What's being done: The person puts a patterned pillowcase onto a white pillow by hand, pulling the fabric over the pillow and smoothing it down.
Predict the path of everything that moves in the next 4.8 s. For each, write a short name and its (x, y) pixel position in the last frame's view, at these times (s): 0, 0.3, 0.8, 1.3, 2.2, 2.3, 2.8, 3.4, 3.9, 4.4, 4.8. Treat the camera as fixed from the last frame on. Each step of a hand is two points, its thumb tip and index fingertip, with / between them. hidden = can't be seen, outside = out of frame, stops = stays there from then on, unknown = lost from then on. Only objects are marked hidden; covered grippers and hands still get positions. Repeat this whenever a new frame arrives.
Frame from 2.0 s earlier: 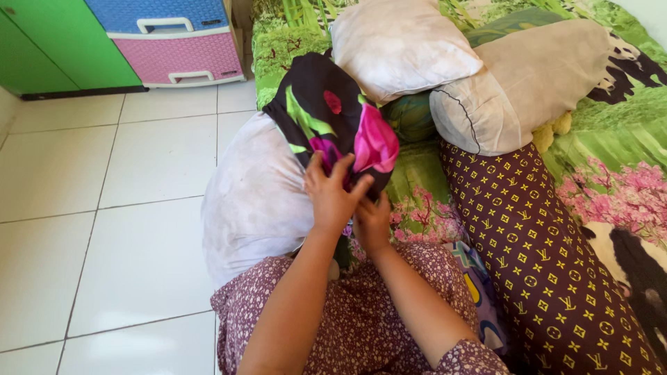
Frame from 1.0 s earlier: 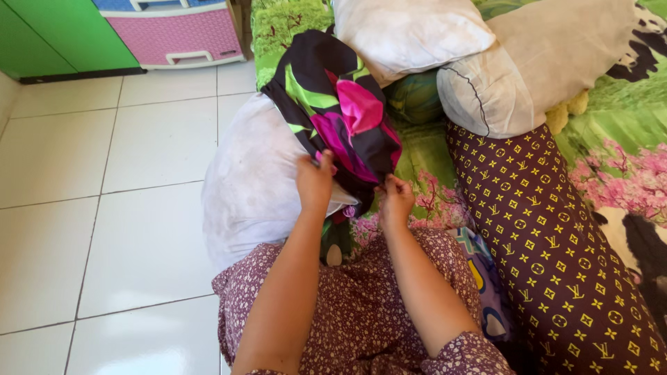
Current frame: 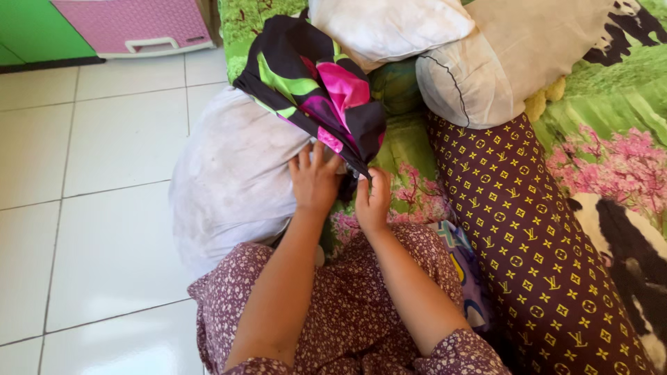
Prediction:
black floral pillowcase: (316, 92) (326, 101) (333, 107) (313, 103) (324, 107) (330, 113) (334, 114) (329, 112) (321, 116) (322, 120) (326, 128)
white pillow: (240, 175) (243, 180) (247, 181) (235, 178) (242, 176) (242, 180) (242, 176) (239, 178) (232, 184) (227, 187) (225, 191)
left hand: (340, 172)/(340, 153) (334, 194)/(340, 157) (352, 192)/(353, 180) (312, 157)/(307, 151) (342, 169)/(343, 161) (345, 187)/(349, 172) (351, 191)/(351, 188) (320, 147)/(326, 147) (280, 137)/(277, 150) (270, 152)/(264, 152) (286, 157)/(274, 147)
right hand: (362, 177)/(365, 172) (360, 183)/(370, 174) (371, 180)/(378, 182) (335, 191)/(346, 181) (346, 164)/(376, 146) (359, 166)/(374, 155) (339, 185)/(337, 184) (355, 174)/(362, 159) (351, 179)/(350, 162) (349, 181)/(351, 164) (356, 180)/(366, 162)

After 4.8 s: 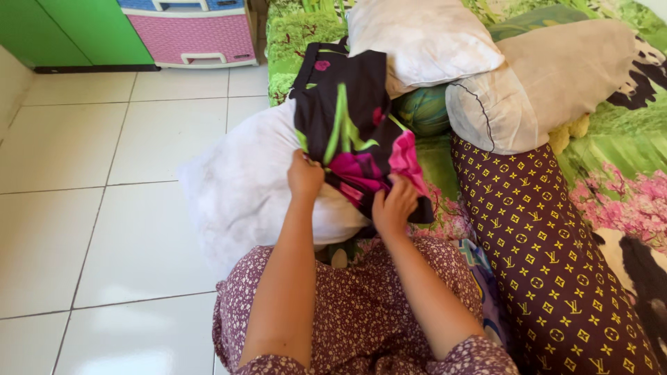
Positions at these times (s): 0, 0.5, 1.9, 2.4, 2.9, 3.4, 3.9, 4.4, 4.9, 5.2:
black floral pillowcase: (356, 138) (397, 142) (388, 163) (387, 143) (376, 131) (373, 143) (376, 135) (372, 126) (374, 118) (370, 124)
white pillow: (255, 187) (254, 187) (242, 200) (225, 211) (229, 214) (228, 213) (229, 208) (237, 213) (242, 204) (242, 208)
left hand: (314, 161)/(305, 151) (364, 222)/(355, 204) (315, 177)/(312, 148) (303, 152)/(304, 157) (332, 169)/(327, 165) (341, 179)/(336, 178) (355, 166)/(345, 157) (375, 172)/(358, 148) (373, 182)/(389, 155) (409, 189)/(391, 145)
right hand: (381, 189)/(392, 173) (345, 133)/(352, 111) (344, 156)/(347, 141) (351, 149)/(368, 115) (389, 118)/(413, 101) (361, 133)/(368, 137) (354, 170)/(373, 118) (395, 146)/(393, 108) (411, 138)/(415, 116) (409, 139)/(410, 118)

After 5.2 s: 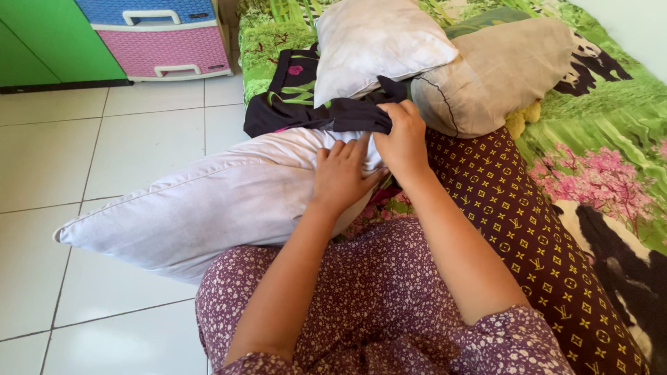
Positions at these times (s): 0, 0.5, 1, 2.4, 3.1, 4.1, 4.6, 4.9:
black floral pillowcase: (344, 115) (360, 131) (365, 116) (333, 122) (325, 136) (318, 122) stops
left hand: (384, 172)/(365, 133) (350, 162)/(349, 160) (369, 169)/(364, 153) (325, 152)/(318, 143) (301, 128)/(309, 127) (274, 135)/(257, 124) (297, 158)/(283, 151) (303, 178)/(306, 155)
right hand: (380, 127)/(380, 107) (336, 159)/(337, 145) (375, 116)/(374, 106) (330, 162)/(331, 146) (349, 134)/(342, 122) (318, 183)/(327, 172) (336, 188)/(341, 183) (326, 199)/(331, 195)

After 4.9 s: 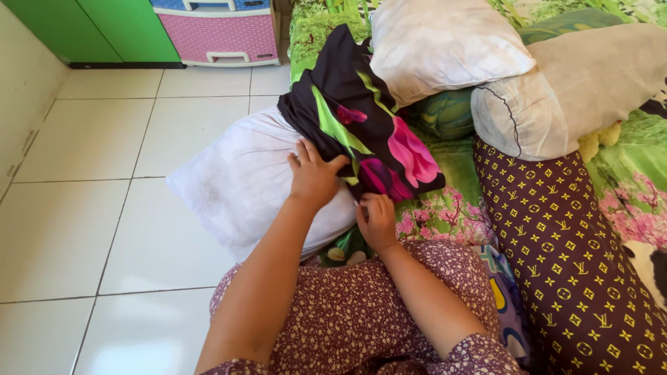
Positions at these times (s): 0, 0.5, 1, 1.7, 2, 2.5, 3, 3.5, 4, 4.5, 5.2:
black floral pillowcase: (356, 123) (326, 114) (329, 116) (361, 78) (389, 92) (386, 117) (374, 118) (375, 121) (373, 121) (381, 122) (382, 115)
white pillow: (258, 182) (274, 183) (269, 188) (257, 166) (281, 167) (283, 173) (278, 171) (276, 173) (280, 171) (285, 169) (285, 165)
left hand: (337, 180)/(344, 157) (300, 199)/(282, 150) (295, 172)/(293, 167) (308, 147)/(311, 132) (336, 152)/(329, 141) (338, 152)/(331, 153) (317, 151)/(327, 141) (329, 151)/(316, 135) (325, 152)/(319, 135) (372, 179)/(356, 175) (356, 186)/(357, 156)
right hand: (359, 204)/(365, 202) (352, 204)/(363, 189) (344, 211)/(353, 189) (371, 168)/(387, 155) (389, 178)/(412, 163) (393, 185)/(417, 176) (385, 192)/(392, 193) (419, 186)/(444, 173) (411, 185)/(435, 171) (414, 186)/(438, 179) (394, 195)/(400, 175)

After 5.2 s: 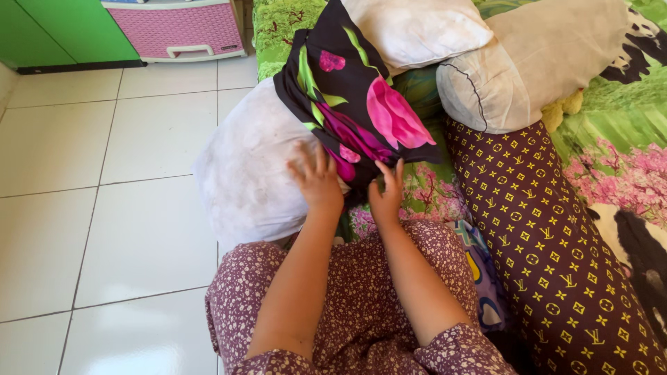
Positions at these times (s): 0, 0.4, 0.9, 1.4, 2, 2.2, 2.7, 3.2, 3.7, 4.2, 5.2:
black floral pillowcase: (354, 102) (347, 97) (393, 73) (435, 106) (384, 80) (402, 75) (416, 106) (376, 152) (380, 143) (378, 136) (356, 125)
white pillow: (261, 161) (253, 159) (254, 149) (275, 184) (277, 167) (265, 171) (189, 142) (225, 174) (231, 155) (230, 148) (227, 143)
left hand: (335, 176)/(334, 146) (302, 149)/(300, 130) (311, 136)/(311, 106) (323, 179)/(348, 143) (335, 168)/(310, 114) (317, 128)/(319, 99) (305, 48)/(327, 25) (301, 110)/(307, 100) (334, 150)/(325, 145) (342, 152)/(341, 130) (317, 135)/(304, 148)
right hand: (374, 181)/(378, 160) (354, 188)/(360, 157) (359, 150)/(410, 128) (371, 179)/(430, 153) (364, 111)/(387, 76) (373, 103)/(404, 71) (410, 54)/(440, 44) (374, 123)/(380, 104) (375, 141)/(388, 115) (366, 139)/(370, 141) (342, 178)/(342, 172)

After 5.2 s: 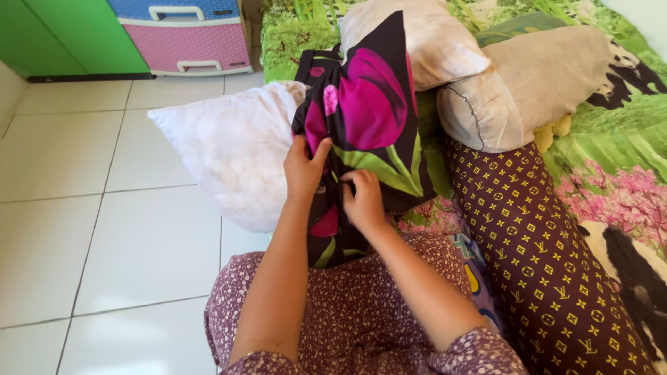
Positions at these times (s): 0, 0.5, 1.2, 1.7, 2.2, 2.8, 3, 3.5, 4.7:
black floral pillowcase: (360, 135) (365, 144) (368, 153) (358, 172) (365, 191) (361, 188) (360, 183) (355, 161) (337, 145)
white pillow: (238, 148) (239, 156) (227, 165) (226, 173) (223, 178) (216, 193) (212, 193) (208, 193) (211, 156)
left hand: (323, 143)/(310, 155) (315, 161)/(301, 139) (320, 142)/(310, 140) (300, 147)/(293, 141) (326, 156)/(304, 159) (296, 139)/(283, 143) (289, 141)/(280, 147) (281, 142)/(268, 135) (285, 143)/(246, 126)
right hand: (345, 184)/(346, 179) (351, 148)/(357, 133) (337, 166)/(339, 167) (382, 110)/(380, 107) (388, 157)/(389, 153) (393, 162)/(394, 159) (384, 154)/(389, 139) (337, 196)/(358, 151) (345, 195)/(359, 182)

